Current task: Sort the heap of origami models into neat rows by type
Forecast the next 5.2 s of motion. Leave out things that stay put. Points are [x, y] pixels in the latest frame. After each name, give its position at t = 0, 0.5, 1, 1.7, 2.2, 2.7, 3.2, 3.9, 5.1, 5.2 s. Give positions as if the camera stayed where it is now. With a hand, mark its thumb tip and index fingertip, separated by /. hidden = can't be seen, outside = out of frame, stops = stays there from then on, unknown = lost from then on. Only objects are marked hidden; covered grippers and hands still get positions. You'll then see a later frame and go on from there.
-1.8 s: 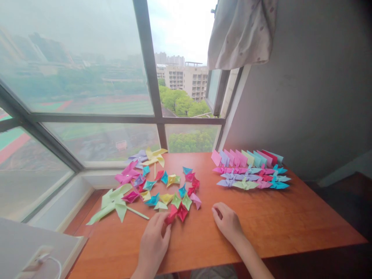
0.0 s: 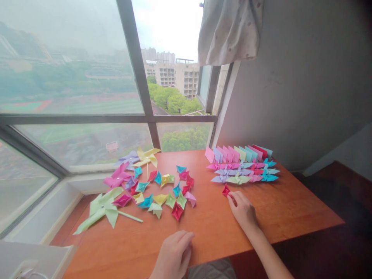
red paper boat: [177, 212] [177, 212] [177, 212] [177, 212] [177, 211] [178, 213] [191, 233] [199, 231] [236, 192] [236, 191]
left hand: [186, 245]/[196, 241] [186, 245]/[195, 241] [185, 243]/[194, 237] [182, 236]/[187, 230] [177, 221]/[175, 216] [174, 225]/[177, 223] [179, 238]/[187, 238] [185, 234]/[195, 231] [182, 235]/[190, 228] [182, 235]/[191, 228]
right hand: [230, 197]/[228, 195] [230, 197]/[228, 195] [230, 197]/[228, 195] [231, 198]/[229, 197] [234, 199]/[231, 195] [234, 200]/[230, 196] [202, 235]/[198, 228] [209, 235]/[208, 240] [241, 198]/[240, 198] [241, 198]/[240, 197]

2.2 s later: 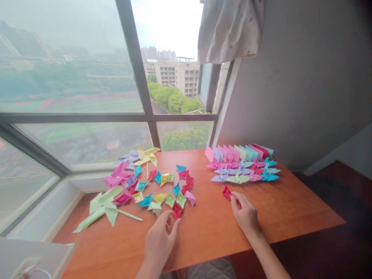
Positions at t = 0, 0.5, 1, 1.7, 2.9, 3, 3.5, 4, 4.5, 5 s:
red paper boat: [177, 210] [177, 212] [190, 232] [198, 230] [236, 191] stops
left hand: [177, 220]/[174, 215] [174, 224]/[177, 222] [178, 237]/[186, 237] [184, 233]/[194, 230] [181, 234]/[190, 228] [182, 233]/[190, 227] [182, 233]/[190, 228] [182, 232]/[190, 227] [175, 220]/[177, 216] [172, 209]/[174, 205]
right hand: [234, 198]/[231, 195] [234, 199]/[230, 195] [201, 234]/[197, 227] [209, 234]/[208, 240] [241, 197]/[240, 197] [241, 197]/[240, 197] [241, 198]/[240, 196] [241, 198]/[239, 195] [239, 203]/[237, 198] [223, 215]/[218, 209]

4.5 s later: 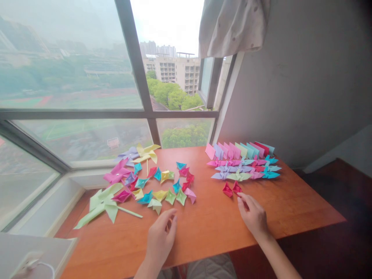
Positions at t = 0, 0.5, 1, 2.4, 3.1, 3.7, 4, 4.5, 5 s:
light green paper boat: [170, 198] [171, 196] hidden [248, 188] stops
light green paper boat: [181, 197] [181, 197] [181, 197] [181, 197] [181, 197] [181, 197] [181, 197] [185, 205] [192, 227]
left hand: [175, 217]/[177, 213] [172, 206]/[174, 202] [175, 214]/[179, 213] [184, 228]/[192, 225] [184, 228]/[193, 225] [181, 218]/[186, 216] [177, 204]/[178, 197] [178, 207]/[181, 206] [185, 224]/[189, 226]
right hand: [240, 200]/[237, 196] [224, 212]/[218, 207] [221, 213]/[216, 207] [253, 195]/[252, 193] [251, 194]/[250, 191] [248, 198]/[246, 194] [230, 210]/[226, 205] [224, 215]/[218, 210] [200, 232]/[196, 228]

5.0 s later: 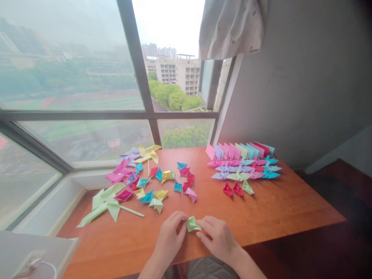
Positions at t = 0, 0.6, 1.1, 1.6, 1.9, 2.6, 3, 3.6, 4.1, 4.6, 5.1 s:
light green paper boat: [192, 225] [250, 190] [257, 187] stops
light green paper boat: [156, 205] [156, 205] [156, 205] [156, 205] [156, 205] [159, 206] [175, 217] [190, 232] [254, 192] [268, 186] [266, 185]
left hand: [185, 223]/[190, 225] [185, 222]/[189, 220] [185, 222]/[189, 219] [185, 222]/[189, 220] [182, 222]/[187, 219] [154, 210]/[159, 203] [169, 217]/[173, 214] [189, 221]/[192, 225] [187, 222]/[189, 224] stops
right hand: [201, 231]/[196, 227] [256, 199]/[254, 197] [264, 194]/[262, 192] [263, 194]/[262, 191] [264, 194]/[263, 190] [226, 208]/[221, 203] [208, 220]/[202, 214] [199, 234]/[194, 232] [260, 199]/[259, 197] [273, 191]/[274, 190] [272, 191]/[272, 190]

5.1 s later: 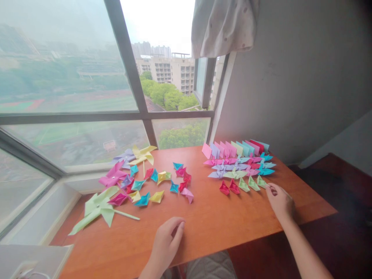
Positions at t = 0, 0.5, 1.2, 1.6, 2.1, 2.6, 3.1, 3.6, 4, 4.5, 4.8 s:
yellow paper boat: [157, 197] [157, 197] [157, 197] [157, 198] [161, 201] [170, 203] [170, 203] [175, 207] [190, 221] [206, 206] [259, 182]
left hand: [183, 224]/[185, 227] [183, 224]/[186, 227] [167, 210]/[169, 206] [157, 206]/[160, 197] [159, 204]/[163, 200] [172, 211]/[171, 210] [164, 209]/[167, 201] [166, 212]/[169, 210] [181, 223]/[186, 225] [180, 221]/[183, 218] [181, 221]/[184, 217]
right hand: [267, 188]/[267, 186] [267, 187]/[267, 186] [242, 197]/[240, 194] [212, 210]/[208, 209] [211, 209]/[207, 209] [211, 208]/[207, 209] [211, 208]/[207, 209] [211, 208]/[207, 209] [203, 222]/[200, 219] [220, 210]/[217, 211] [270, 190]/[269, 188]

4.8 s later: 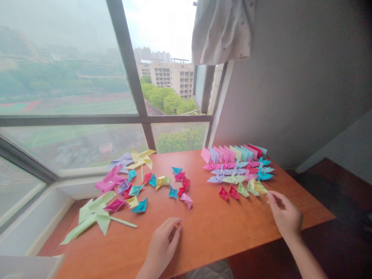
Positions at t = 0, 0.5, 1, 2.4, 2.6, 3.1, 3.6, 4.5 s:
yellow paper boat: [258, 187] [271, 188] stops
pink paper boat: [186, 200] [186, 200] [186, 200] [186, 200] [186, 200] [186, 203] [189, 221] [187, 223]
left hand: [180, 228]/[183, 224] [179, 227]/[183, 225] [179, 227]/[183, 225] [176, 220]/[180, 217] [177, 222]/[182, 219] [176, 222]/[180, 214] [180, 227]/[185, 224] [179, 226]/[184, 225]
right hand: [269, 196]/[269, 193] [281, 195]/[281, 194] [279, 194]/[279, 193] [245, 198]/[242, 196] [210, 205]/[208, 201] [191, 202]/[188, 202] [188, 213]/[187, 217] [192, 222]/[188, 222]

